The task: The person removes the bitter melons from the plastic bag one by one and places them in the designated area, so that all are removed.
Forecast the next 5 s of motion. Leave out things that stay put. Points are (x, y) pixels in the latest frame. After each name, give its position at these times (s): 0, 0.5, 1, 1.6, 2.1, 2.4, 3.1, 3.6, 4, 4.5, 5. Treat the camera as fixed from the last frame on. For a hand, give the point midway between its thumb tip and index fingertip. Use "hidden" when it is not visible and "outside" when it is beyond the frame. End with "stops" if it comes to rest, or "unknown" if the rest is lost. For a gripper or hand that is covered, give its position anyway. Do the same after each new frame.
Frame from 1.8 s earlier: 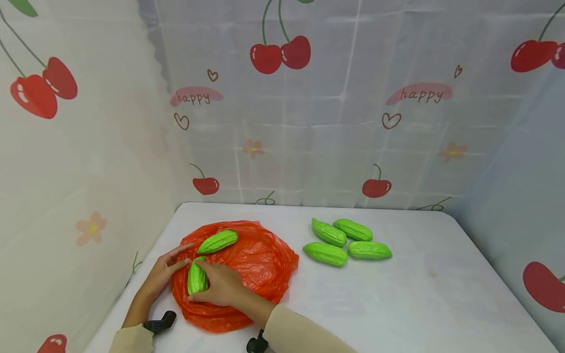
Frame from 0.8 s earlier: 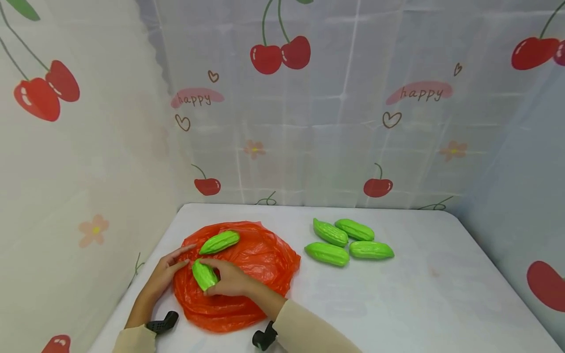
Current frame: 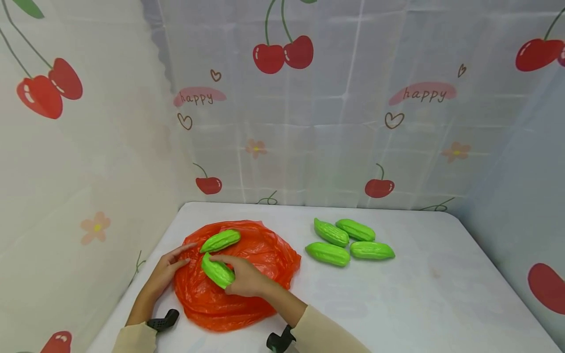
green bitter melon: (217, 272) (224, 269) (236, 268) (249, 270) (259, 274) (266, 275) (285, 279) (292, 281) (298, 282) (310, 277) (317, 275)
right hand: (218, 276) (224, 273) (235, 271) (250, 274) (260, 278) (267, 279) (286, 280) (298, 279) (305, 284) (318, 278) (325, 274)

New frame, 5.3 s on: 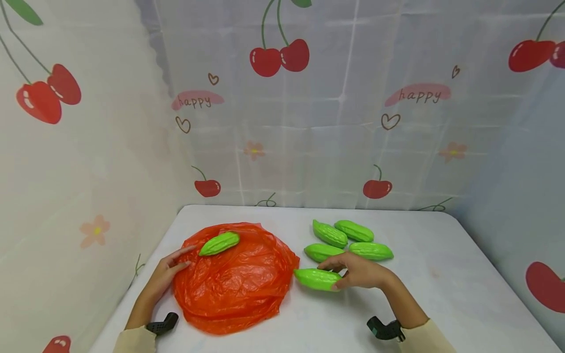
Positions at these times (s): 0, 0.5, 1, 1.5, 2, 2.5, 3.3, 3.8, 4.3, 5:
right hand: (327, 279) (329, 281) (332, 285) (334, 284) (340, 276) (330, 265) (278, 275) (251, 260) (231, 247) (224, 240)

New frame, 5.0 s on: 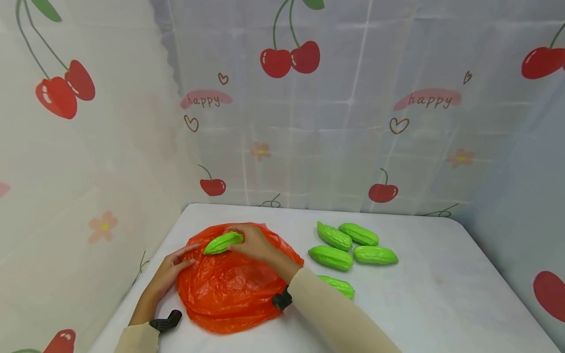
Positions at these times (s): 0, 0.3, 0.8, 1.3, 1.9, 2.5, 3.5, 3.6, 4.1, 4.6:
green bitter melon: (223, 242) (223, 242) (224, 242) (220, 247) (220, 250) (221, 247) (218, 249) (218, 249) (222, 253) (229, 256)
right hand: (229, 239) (230, 238) (231, 237) (231, 245) (231, 249) (230, 246) (229, 250) (230, 250) (235, 253) (243, 257)

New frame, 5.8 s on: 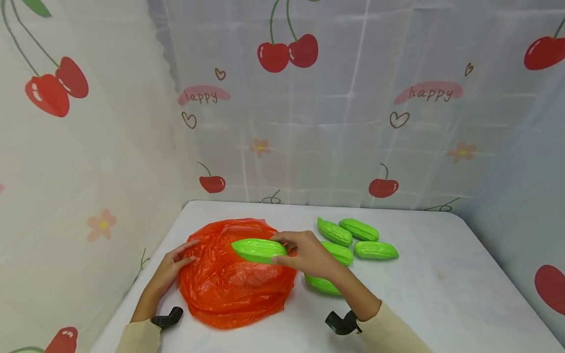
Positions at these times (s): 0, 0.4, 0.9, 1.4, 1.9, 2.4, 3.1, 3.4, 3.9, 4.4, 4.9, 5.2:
green bitter melon: (260, 251) (272, 248) (286, 247) (303, 249) (321, 254) (340, 260) (364, 271) (371, 275) (378, 283) (382, 290) (381, 293) (380, 295)
right hand: (273, 252) (286, 250) (300, 250) (317, 254) (336, 258) (357, 264) (377, 276) (384, 281) (390, 289) (394, 295) stops

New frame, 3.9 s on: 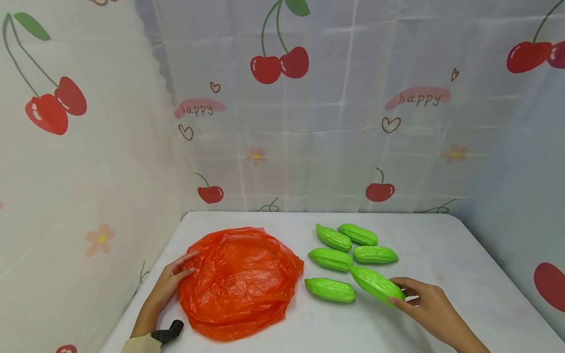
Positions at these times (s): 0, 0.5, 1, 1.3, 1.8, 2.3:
green bitter melon: (378, 286) (382, 293) (382, 297) stops
right hand: (390, 292) (394, 298) (394, 300) stops

